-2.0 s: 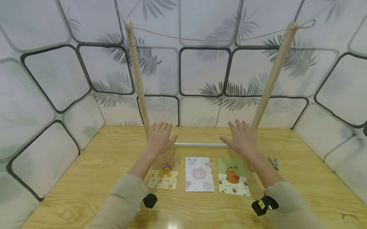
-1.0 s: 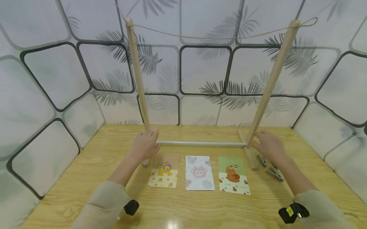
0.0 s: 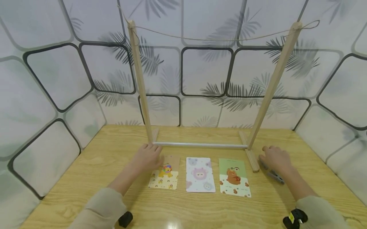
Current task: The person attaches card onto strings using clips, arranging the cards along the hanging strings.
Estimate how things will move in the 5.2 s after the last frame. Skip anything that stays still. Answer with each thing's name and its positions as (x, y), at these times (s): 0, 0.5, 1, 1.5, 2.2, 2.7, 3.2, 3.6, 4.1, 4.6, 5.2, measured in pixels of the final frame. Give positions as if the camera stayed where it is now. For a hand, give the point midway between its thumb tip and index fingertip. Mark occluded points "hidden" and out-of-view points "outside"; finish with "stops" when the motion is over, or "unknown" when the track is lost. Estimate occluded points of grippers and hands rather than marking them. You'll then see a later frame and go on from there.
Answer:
yellow and brown lion card: (165, 173) (165, 173) (165, 172) (165, 173) (166, 172) (166, 170) (167, 169) (166, 168) (165, 164) (166, 161) (169, 155)
left hand: (162, 154) (167, 158) (167, 159) (166, 160) (165, 159) (165, 157) (163, 154) (161, 152) (159, 150) (160, 145) (160, 141)
right hand: (262, 153) (259, 154) (257, 154) (256, 155) (261, 153) (262, 153) (262, 154) (262, 152) (256, 148) (251, 144) (245, 144)

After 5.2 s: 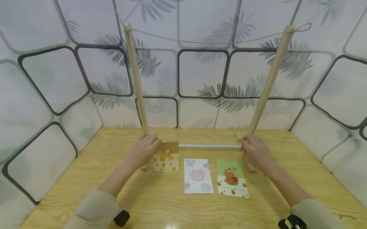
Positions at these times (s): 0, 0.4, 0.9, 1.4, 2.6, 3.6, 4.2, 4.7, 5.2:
yellow and brown lion card: (166, 156) (169, 149) (171, 148) (172, 142) (169, 121) (167, 111) (168, 105) (167, 99) (167, 95)
gray clothespin clip: hidden (238, 144) (234, 143) (232, 139) (227, 127) (218, 110) (214, 100) (209, 92) (202, 75)
left hand: (158, 142) (161, 143) (164, 140) (162, 135) (153, 113) (152, 98) (152, 92) (150, 85) (152, 80)
right hand: (242, 144) (237, 141) (234, 139) (231, 136) (226, 124) (218, 106) (215, 97) (209, 88) (204, 73)

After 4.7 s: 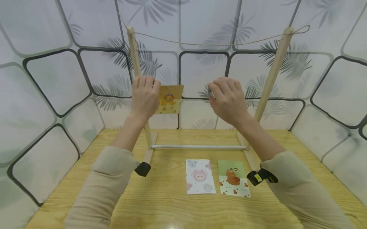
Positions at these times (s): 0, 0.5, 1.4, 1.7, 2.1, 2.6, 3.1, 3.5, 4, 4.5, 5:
yellow and brown lion card: (169, 100) (169, 96) (167, 94) (167, 91) (168, 92) (166, 90) (166, 87) (165, 83) (167, 81) (165, 74) (166, 68)
gray clothespin clip: (210, 93) (204, 76) (197, 53) (202, 47) (207, 46) (203, 49) (189, 50) (179, 50) (174, 50) (170, 48) (168, 49)
left hand: (153, 87) (154, 82) (151, 79) (152, 74) (154, 73) (153, 71) (153, 69) (152, 65) (150, 65) (149, 59) (150, 52)
right hand: (210, 89) (206, 74) (199, 51) (203, 45) (208, 44) (205, 47) (190, 48) (179, 49) (174, 49) (171, 47) (170, 48)

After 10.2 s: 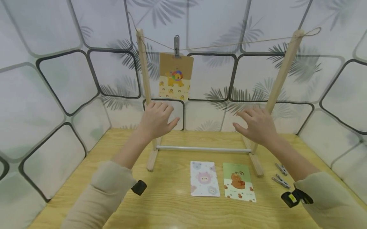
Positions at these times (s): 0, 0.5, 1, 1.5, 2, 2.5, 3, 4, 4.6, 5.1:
left hand: (175, 115) (181, 131) (184, 142) (187, 148) (190, 157) (193, 162) (195, 166) (197, 166) (193, 161) (191, 158)
right hand: (236, 118) (245, 134) (255, 139) (268, 145) (276, 151) (279, 158) (277, 163) (278, 166) (280, 162) (281, 159)

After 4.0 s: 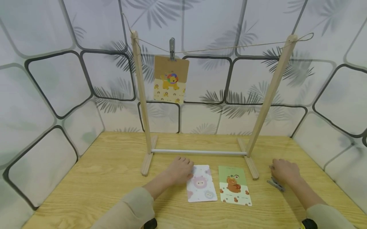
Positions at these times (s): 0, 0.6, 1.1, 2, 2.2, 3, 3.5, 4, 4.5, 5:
white card with pink cartoon: (201, 183) (201, 181) (197, 178) (196, 171) (195, 170) (195, 167) (197, 160) (196, 156) (195, 150) (196, 145)
gray clothespin clip: hidden hidden hidden (274, 158) (272, 156) (267, 151) (262, 147) (258, 146) (253, 143) (249, 140)
left hand: (192, 170) (189, 164) (187, 161) (186, 154) (186, 152) (186, 149) (187, 145) (187, 142) (185, 138) (185, 132)
right hand: (273, 168) (275, 165) (276, 162) (275, 157) (273, 155) (268, 150) (262, 147) (257, 144) (254, 143) (250, 139)

